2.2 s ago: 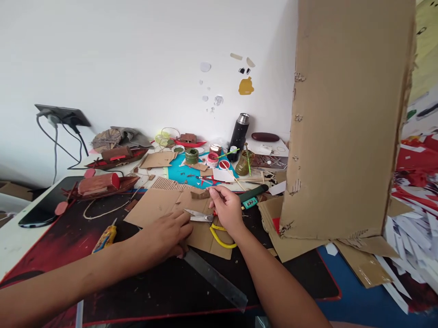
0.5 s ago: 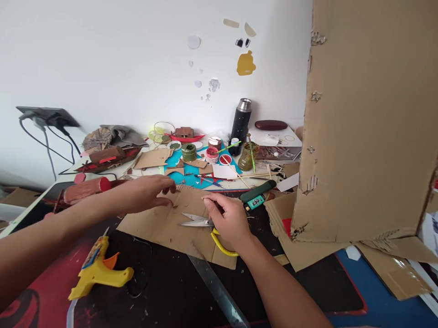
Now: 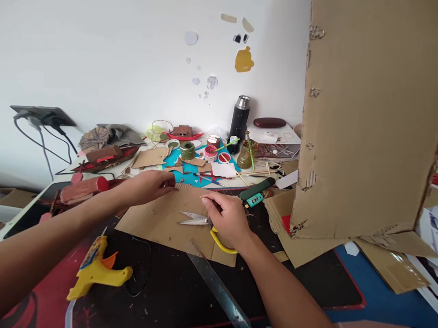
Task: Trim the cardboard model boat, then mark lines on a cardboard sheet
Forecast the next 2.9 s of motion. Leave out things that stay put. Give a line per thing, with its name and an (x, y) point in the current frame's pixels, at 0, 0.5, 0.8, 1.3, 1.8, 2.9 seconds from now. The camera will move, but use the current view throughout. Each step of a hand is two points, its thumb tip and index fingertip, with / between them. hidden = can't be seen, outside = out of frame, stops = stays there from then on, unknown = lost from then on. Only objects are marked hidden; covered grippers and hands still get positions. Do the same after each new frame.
left hand: (172, 186)/(171, 188) (180, 187)/(174, 185) (170, 165)/(165, 163) (154, 212)/(151, 213) (176, 172)/(182, 168) (177, 165)/(171, 161)
right hand: (204, 198)/(198, 200) (200, 202)/(196, 205) (200, 204)/(197, 207) (199, 204)/(195, 207) (202, 202)/(198, 205) (199, 206)/(196, 207)

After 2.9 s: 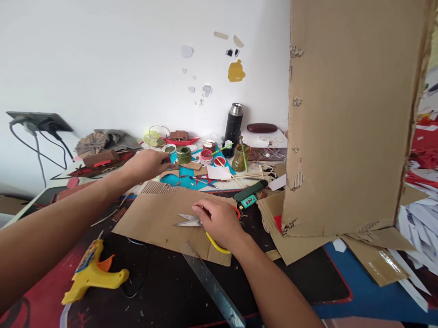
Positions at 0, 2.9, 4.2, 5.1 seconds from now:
scissors with yellow and orange handles: (203, 223) (203, 223) (204, 210) (209, 180)
clear plastic ruler: (212, 285) (212, 285) hidden (193, 263)
left hand: (174, 169)/(168, 165) (150, 272)/(175, 259) unknown
right hand: (195, 207)/(192, 209) (198, 202)/(195, 204) (210, 223)/(214, 222) (204, 199)/(204, 202)

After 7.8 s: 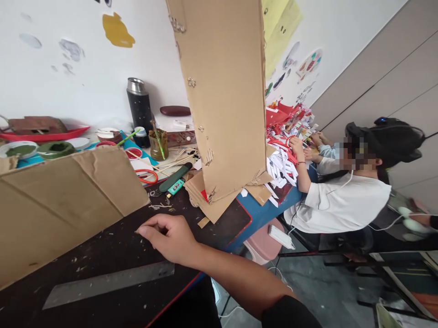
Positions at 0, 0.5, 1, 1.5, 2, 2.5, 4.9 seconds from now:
flat cardboard sheet with a torn corrugated edge: hidden hidden hidden (63, 247) (45, 251) (35, 238) (35, 238)
right hand: (135, 231)/(134, 234) (138, 229)/(138, 237) (136, 228)/(137, 236) (128, 227)/(130, 236) (130, 204)/(135, 213) (142, 201)/(145, 208) (124, 224)/(126, 233)

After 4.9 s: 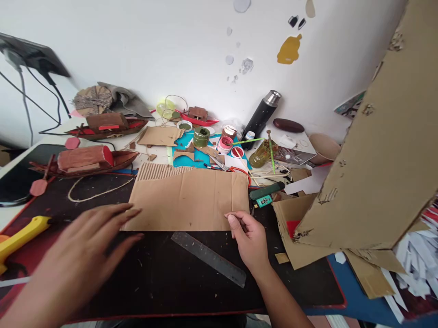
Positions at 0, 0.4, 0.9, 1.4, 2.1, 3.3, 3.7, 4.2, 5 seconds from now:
clear plastic ruler: (209, 258) (204, 253) (204, 252) (196, 270) (241, 200) (208, 220) (193, 256) (187, 250) (199, 238)
left hand: (135, 237)/(138, 210) (166, 223)/(171, 204) (163, 216)/(159, 209) (159, 208)/(159, 209) (206, 236)/(199, 249) (175, 237)/(186, 229) (172, 262)/(183, 256) (147, 242)/(151, 237) (162, 249)/(176, 241)
right hand: (229, 214)/(223, 219) (206, 254)/(210, 238) (206, 266)/(210, 249) (204, 278)/(207, 266) (237, 203)/(241, 209) (213, 227)/(220, 228) (194, 258)/(203, 253) (211, 256)/(218, 260) (225, 226)/(229, 242)

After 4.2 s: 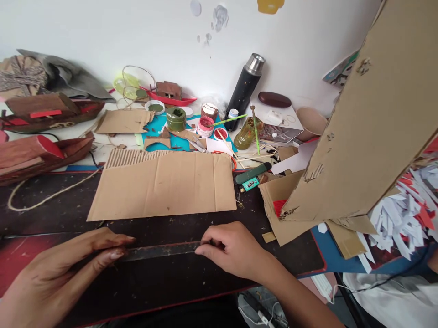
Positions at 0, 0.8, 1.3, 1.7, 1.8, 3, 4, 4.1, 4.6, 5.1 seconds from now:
clear plastic ruler: (164, 250) (180, 235) (197, 200) (198, 193) (200, 191) (156, 190) (149, 183) (148, 182) (147, 181) (145, 180)
left hand: (114, 248)/(122, 241) (136, 253)/(152, 241) (110, 254)/(132, 237) (123, 259)/(143, 239) (130, 256)/(148, 243) (122, 207)/(129, 191) (126, 206)/(128, 183) (127, 206)/(124, 182) stops
right hand: (194, 250)/(203, 252) (206, 217)/(214, 232) (231, 192)/(232, 209) (231, 190)/(235, 208) (231, 189)/(236, 208) (174, 178)/(184, 192) (173, 186)/(176, 182) (171, 183)/(174, 181) (170, 180)/(174, 177) (168, 179)/(173, 176)

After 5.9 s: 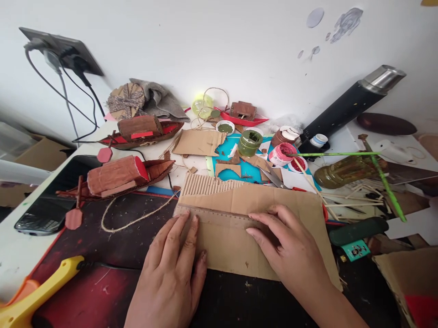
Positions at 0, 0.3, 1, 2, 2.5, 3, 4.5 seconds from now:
clear plastic ruler: (220, 219) (220, 219) (220, 217) (221, 218) (219, 221) (222, 236) (220, 244)
left hand: (200, 249)/(201, 219) (200, 248)/(199, 219) (201, 247)/(199, 218) (200, 248)/(201, 217) (200, 249)/(199, 222) (196, 273)/(202, 248) (178, 297)/(194, 278)
right hand: (252, 225)/(250, 216) (252, 224)/(249, 216) (252, 223)/(250, 215) (253, 225)/(250, 216) (253, 225)/(251, 219) (256, 226)/(251, 225) (254, 231)/(254, 236)

